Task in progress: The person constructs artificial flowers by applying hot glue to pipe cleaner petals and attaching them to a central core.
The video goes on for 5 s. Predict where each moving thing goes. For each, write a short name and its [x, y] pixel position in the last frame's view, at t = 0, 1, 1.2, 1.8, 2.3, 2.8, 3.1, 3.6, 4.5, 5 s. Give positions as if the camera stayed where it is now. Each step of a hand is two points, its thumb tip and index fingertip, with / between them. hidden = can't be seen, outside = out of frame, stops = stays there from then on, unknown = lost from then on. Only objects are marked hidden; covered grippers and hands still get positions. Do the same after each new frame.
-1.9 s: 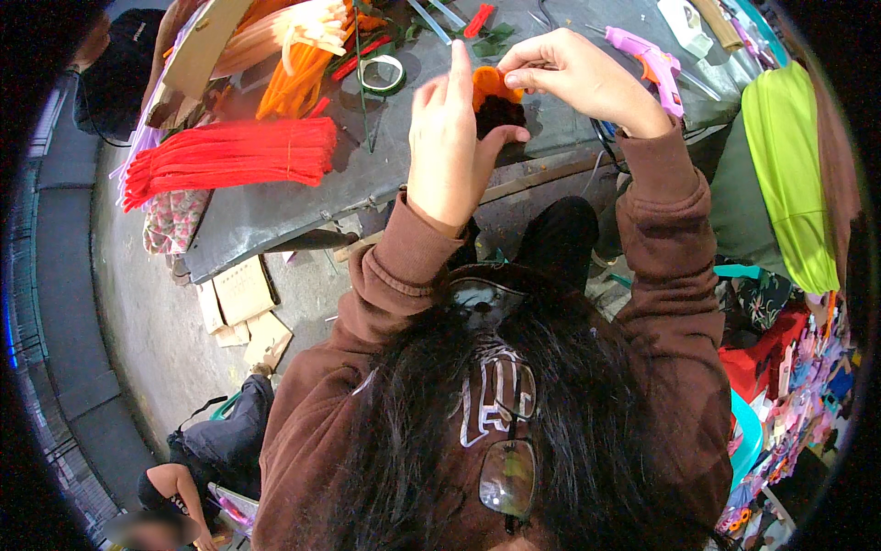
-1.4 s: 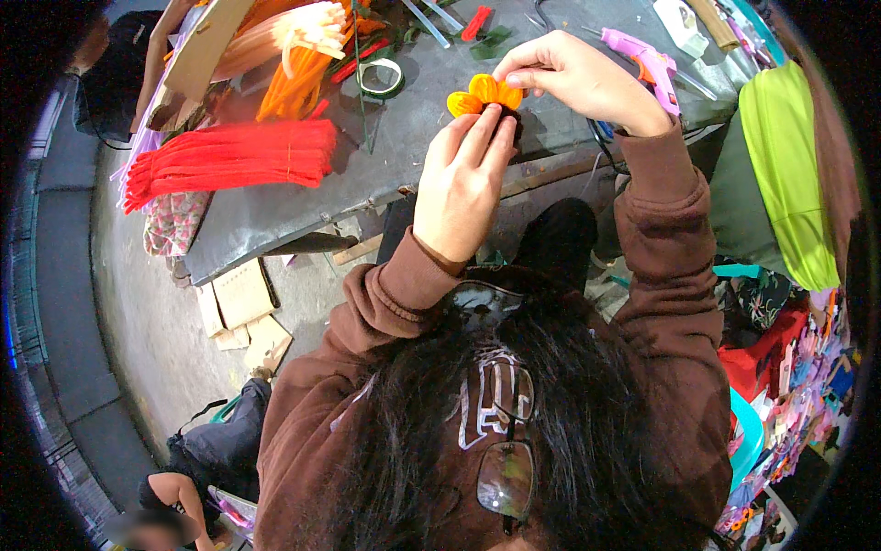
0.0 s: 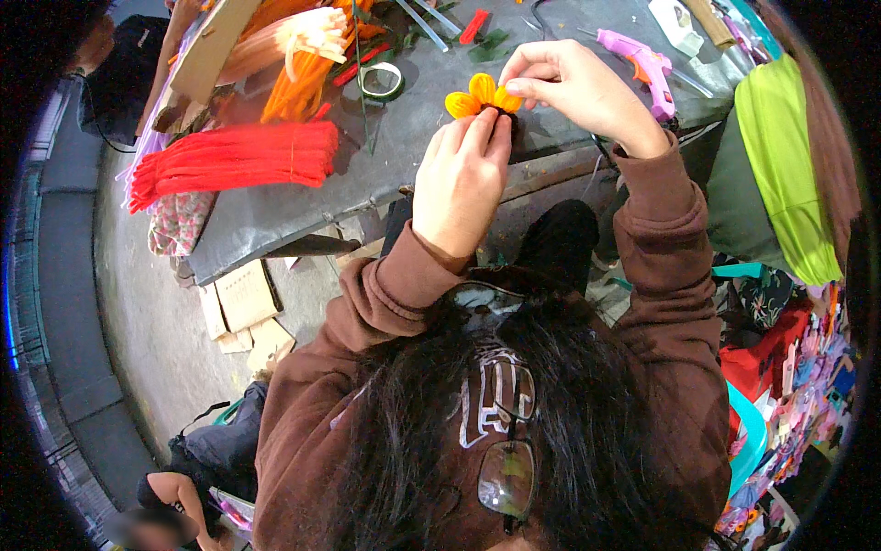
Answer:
left hand: [494, 154]/[508, 117] [493, 138]/[466, 101] [502, 142]/[472, 88] [509, 143]/[473, 81] [511, 143]/[473, 82] [511, 141]/[478, 90] [510, 143]/[475, 94] [509, 158]/[463, 71] [462, 224]/[459, 238] [278, 190]/[345, 80]
right hand: [511, 85]/[509, 85] [500, 88]/[496, 80] [498, 89]/[495, 81] [501, 90]/[493, 84] [498, 91]/[494, 83] [500, 94]/[497, 86] [499, 96]/[496, 89] [501, 85]/[492, 78] [491, 211]/[476, 184] [457, 206]/[459, 186]

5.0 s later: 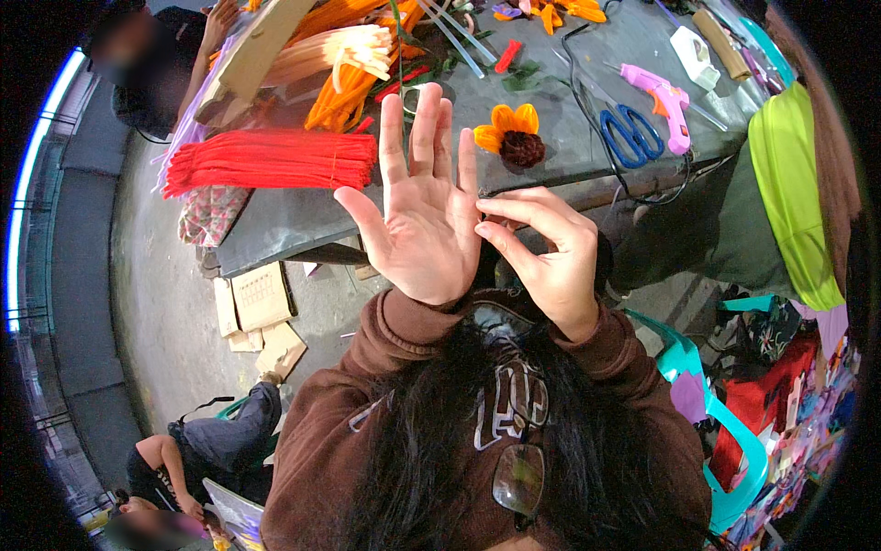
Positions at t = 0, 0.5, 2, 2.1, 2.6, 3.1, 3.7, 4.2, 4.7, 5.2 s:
yellow-orange pipe cleaner petal: hidden hidden [549, 68] [553, 85] [562, 109] [562, 114] [562, 121] [565, 133] [577, 164] [545, 135]
left hand: [324, 191]/[392, 96] [346, 159]/[347, 100] [507, 112]/[500, 80] [521, 113]/[520, 95] [536, 126]/[538, 126] [531, 133]/[530, 127] [528, 143]/[528, 131] [523, 158]/[531, 144] [555, 183]/[550, 196] [532, 146]/[541, 165]
right hand: [486, 223]/[490, 204] [524, 131]/[538, 126] [567, 61]/[561, 69] [571, 78]/[566, 88] [561, 115]/[549, 122] [568, 131]/[558, 128] [571, 129]/[563, 115] [570, 172]/[568, 126] [577, 166]/[575, 190] [573, 165]/[549, 96]

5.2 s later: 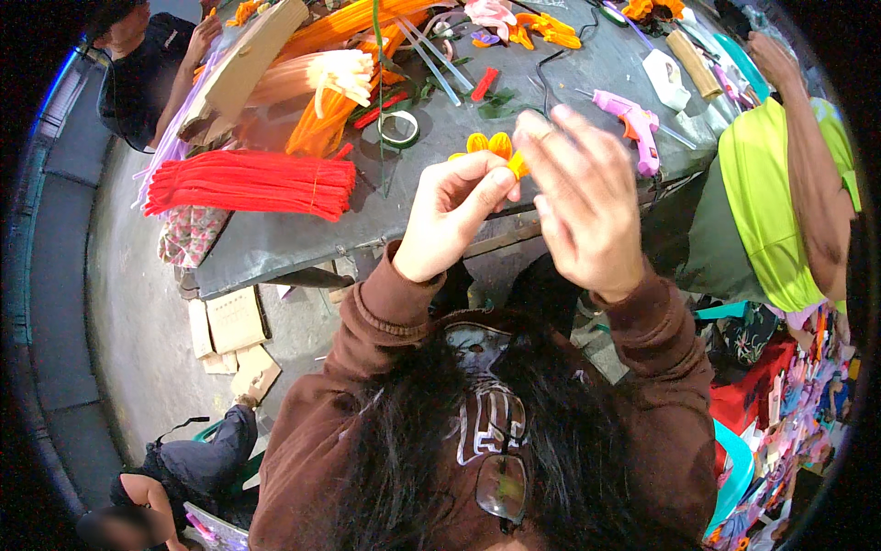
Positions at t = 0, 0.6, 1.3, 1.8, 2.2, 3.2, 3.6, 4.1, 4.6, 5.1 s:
yellow-orange pipe cleaner petal: [519, 164] [538, 186] [541, 197] [534, 193] [526, 192] [534, 179] [537, 174] stops
left hand: [507, 175]/[515, 192] [517, 205]/[519, 209] [507, 192]/[520, 230] [520, 207]/[511, 224] [519, 209]/[523, 221] [526, 184]/[515, 198] [521, 184]/[511, 207] [518, 181]/[511, 208] [523, 184]/[513, 210] [515, 174]/[517, 208]
right hand: [546, 192]/[525, 128] [558, 162]/[526, 170] [573, 200]/[562, 193] [549, 192]/[554, 182] [536, 191]/[546, 182] [532, 167]/[551, 179] [536, 147]/[542, 175] [575, 129]/[562, 186] [549, 152]/[536, 188] [554, 142]/[540, 175]

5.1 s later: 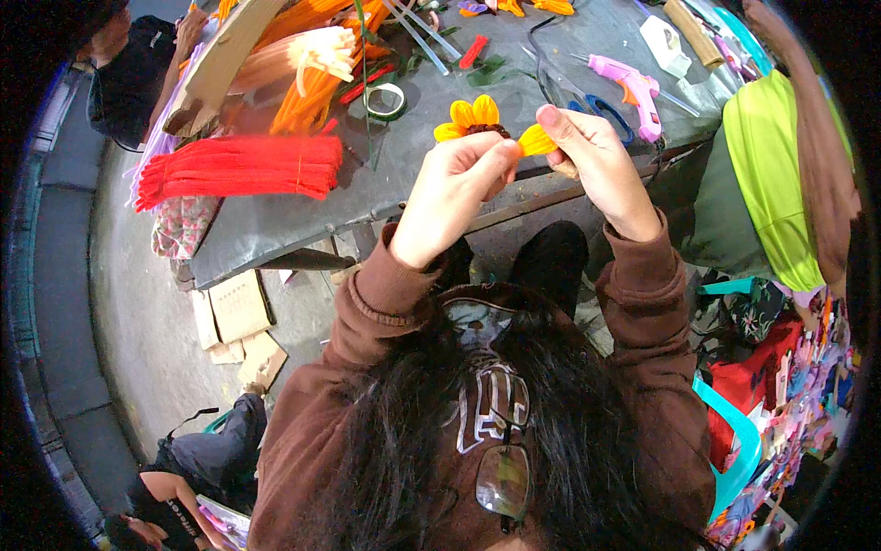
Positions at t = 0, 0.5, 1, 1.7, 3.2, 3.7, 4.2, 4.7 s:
yellow-orange pipe cleaner petal: [537, 141] [548, 129] [500, 111] [451, 67] [462, 70] [457, 68] [455, 69] [490, 92]
pink hot glue gun: [633, 85] [633, 85] [631, 80] [647, 59] [576, 63] [596, 63] [634, 55] [618, 75]
left hand: [507, 141]/[512, 177] [451, 119]/[439, 91] [513, 124]/[503, 119] [446, 55]/[445, 51] [451, 47]/[442, 41] [444, 45]/[436, 40] [446, 50]/[439, 42] [484, 78]/[482, 68]
right hand: [547, 106]/[535, 142] [543, 104]/[550, 118] [611, 73]/[643, 86] [629, 86]/[639, 89] [585, 98]/[604, 77] [593, 101]/[617, 85] [630, 86]/[638, 108] [600, 72]/[621, 65]

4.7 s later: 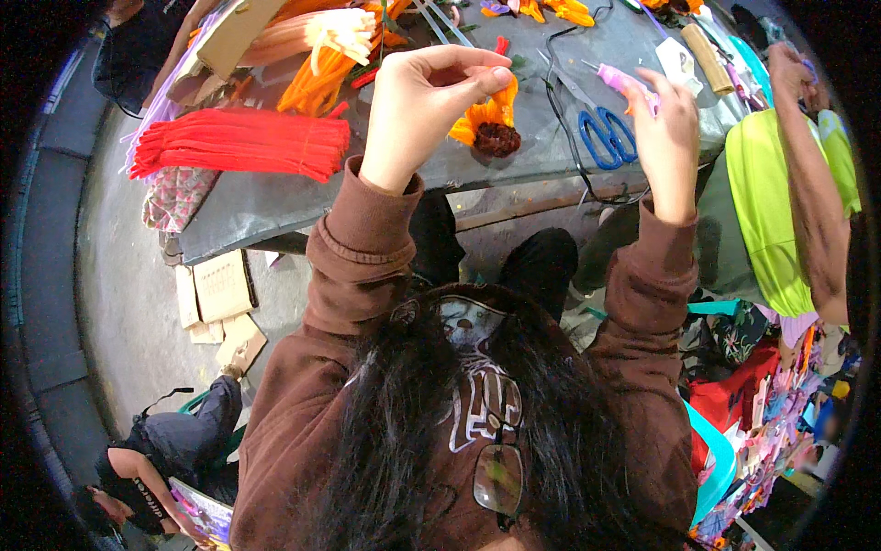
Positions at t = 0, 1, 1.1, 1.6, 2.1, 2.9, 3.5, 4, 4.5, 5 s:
pipe cleaner sunflower with brown core: [489, 132] [492, 132] [493, 132] [505, 135] [509, 131] [499, 126] [496, 124] [495, 121] [492, 121] [494, 130]
yellow-orange pipe cleaner petal: [505, 91] [544, 113] [537, 113] [530, 114] [531, 114] [529, 119] stops
left hand: [501, 77]/[500, 67] [501, 116]/[488, 102] [503, 118]/[491, 103] [504, 113]/[505, 105] [505, 108]/[504, 95] [523, 195]/[529, 147] [531, 199]/[513, 138] [533, 197]/[519, 137] [524, 194]/[507, 135] [464, 125]/[451, 85]
right hand: [612, 85]/[633, 80] [550, 105]/[548, 96] [545, 105]/[542, 96] [534, 109]/[530, 100] [535, 110]/[529, 103] [530, 113]/[526, 103] stops

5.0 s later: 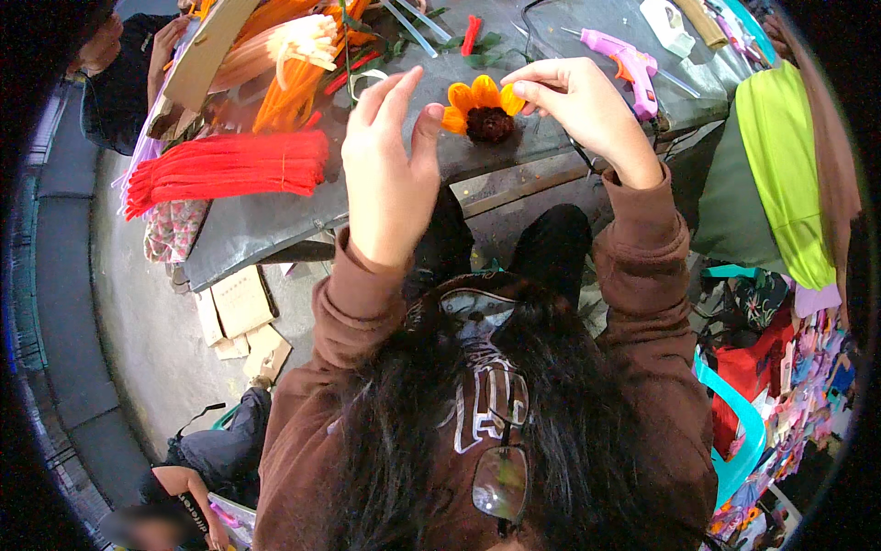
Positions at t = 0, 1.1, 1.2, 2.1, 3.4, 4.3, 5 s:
pipe cleaner sunflower with brown core: [482, 114] [483, 125] [485, 125] [484, 115] [475, 117] [467, 121] [466, 124]
yellow-orange pipe cleaner petal: [512, 99] [495, 94] [493, 94] [489, 94] [492, 85] [485, 94] [483, 98]
left hand: [446, 115]/[425, 75] [484, 173]/[446, 75] [484, 175]/[449, 78] [515, 176]/[509, 124] [486, 156]/[435, 78] [490, 140]/[429, 64] [497, 148]/[416, 67]
right hand: [517, 89]/[508, 86] [548, 99]/[548, 78] [548, 111]/[549, 89] [493, 94]/[487, 85] [499, 85]/[492, 73] [485, 95]/[486, 80] [481, 97]/[481, 83]

